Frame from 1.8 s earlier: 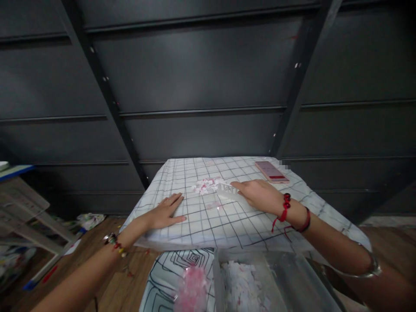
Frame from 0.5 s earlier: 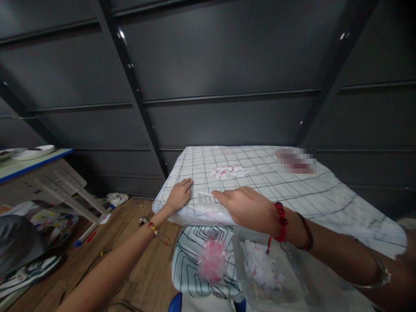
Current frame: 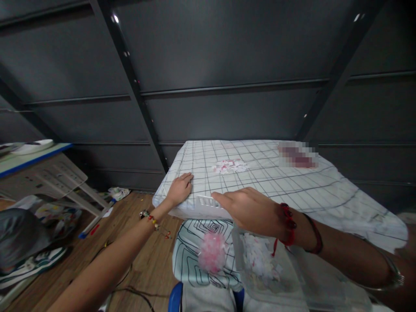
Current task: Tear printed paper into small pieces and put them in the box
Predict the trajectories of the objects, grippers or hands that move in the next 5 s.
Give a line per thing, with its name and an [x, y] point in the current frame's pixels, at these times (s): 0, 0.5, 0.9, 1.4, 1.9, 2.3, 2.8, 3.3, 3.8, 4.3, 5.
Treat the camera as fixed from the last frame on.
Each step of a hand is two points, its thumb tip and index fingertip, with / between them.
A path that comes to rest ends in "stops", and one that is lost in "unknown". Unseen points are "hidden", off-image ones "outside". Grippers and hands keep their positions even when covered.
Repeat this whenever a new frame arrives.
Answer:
white slotted plastic scraper: [211, 206] [267, 154] [250, 146] [256, 150] [258, 152] [263, 150] [259, 151] [262, 151] [264, 152] stops
left hand: [189, 183]/[194, 176] [192, 184]/[196, 176] [208, 160]/[206, 154] [218, 154]/[216, 148] [222, 155]/[220, 150] stops
right hand: [230, 208]/[218, 205] [272, 143]/[264, 140] [261, 139]/[253, 137] [270, 146]/[258, 146] [272, 149]/[261, 148] [278, 145]/[267, 145] [275, 147]/[264, 148] [276, 147]/[267, 148] stops

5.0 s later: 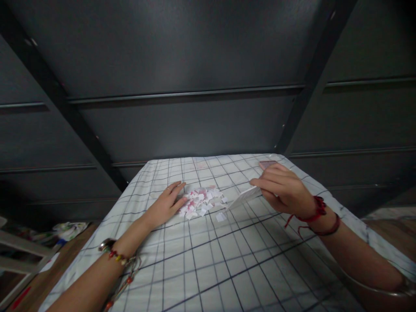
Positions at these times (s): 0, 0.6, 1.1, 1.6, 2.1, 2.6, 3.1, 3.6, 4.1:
white slotted plastic scraper: [245, 197] [246, 202] [250, 210] [251, 192] [253, 193] [248, 196] [250, 197] [247, 201] [249, 192]
small bunch of white paper scraps: [221, 217] [221, 217] [221, 217] [221, 217] [227, 207] [223, 216] [224, 217] [222, 217] [221, 218]
right hand: [262, 188]/[249, 188] [264, 190]/[253, 190] [264, 193]/[253, 195] [267, 182]/[257, 182] [268, 179]/[260, 181] [263, 187]/[253, 187] [264, 185]/[255, 185] [264, 190]/[254, 190] [264, 183]/[254, 182]

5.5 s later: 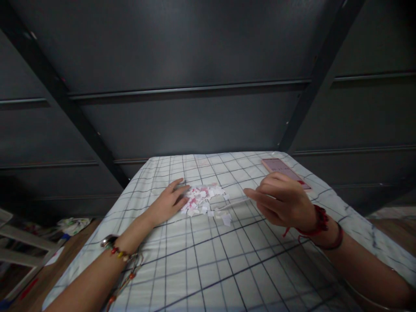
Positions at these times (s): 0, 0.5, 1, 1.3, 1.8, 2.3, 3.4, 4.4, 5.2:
white slotted plastic scraper: [235, 201] [248, 200] [249, 198] [247, 193] [251, 191] [250, 190] [249, 189] [249, 188] [246, 186]
right hand: [259, 198]/[244, 196] [265, 190]/[256, 189] [266, 189]/[257, 189] [262, 186]/[254, 185] [267, 183]/[258, 183] [265, 183]/[257, 182] [266, 183]/[256, 181] [266, 181]/[256, 179] [263, 181]/[253, 178]

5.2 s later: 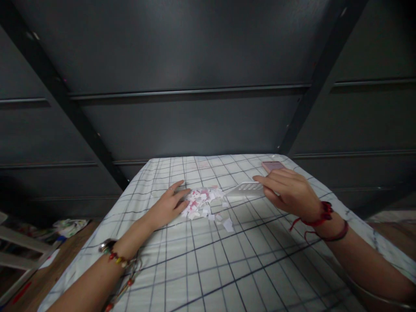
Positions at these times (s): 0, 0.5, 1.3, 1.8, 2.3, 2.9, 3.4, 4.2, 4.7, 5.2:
white slotted plastic scraper: [248, 190] [249, 191] [250, 189] [252, 193] [249, 199] [241, 206] [241, 207] [231, 206] [224, 210] [227, 215]
small bunch of white paper scraps: [225, 223] [225, 223] [225, 223] [225, 223] [224, 221] [224, 225] [227, 232] stops
left hand: [189, 201]/[191, 192] [188, 199]/[191, 191] [177, 193]/[178, 185] stops
right hand: [265, 185]/[255, 181] [266, 186]/[257, 182] [267, 183]/[258, 180] [268, 186]/[259, 185] [267, 190]/[259, 191] [263, 199]/[252, 198] [262, 199]/[251, 198] [251, 202]/[238, 199] [249, 207]/[235, 207] [248, 209]/[234, 209]

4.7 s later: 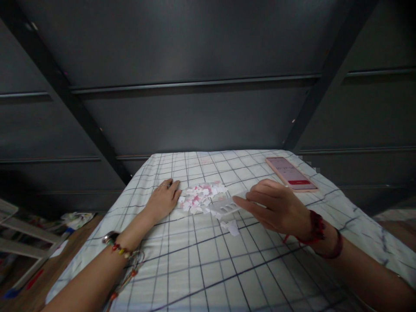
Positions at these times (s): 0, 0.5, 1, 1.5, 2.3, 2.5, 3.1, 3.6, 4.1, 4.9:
white slotted plastic scraper: [228, 205] [231, 210] [234, 211] [237, 220] [253, 255] [258, 282] outside outside [221, 212] [212, 201]
small bunch of white paper scraps: [230, 227] [230, 227] [224, 226] [226, 239] [241, 281] outside outside hidden hidden hidden
left hand: [179, 190]/[179, 182] [179, 190]/[179, 182] [179, 190]/[179, 183] [178, 191]/[178, 183] [172, 233]/[169, 212] [180, 261]/[177, 231] [194, 281]/[192, 242] [199, 286]/[199, 247] [169, 202]/[170, 189] [180, 193]/[179, 180]
right hand: [253, 202]/[238, 202] [252, 204]/[237, 203] [256, 207]/[242, 205] [261, 207]/[246, 210] [281, 250]/[259, 244] [289, 272]/[261, 258] outside unknown

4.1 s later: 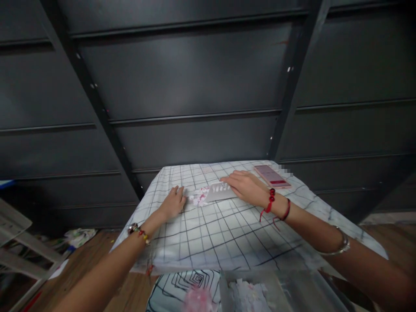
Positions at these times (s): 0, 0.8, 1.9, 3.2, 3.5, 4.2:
white slotted plastic scraper: [221, 192] [215, 187] [218, 184] [220, 185] stops

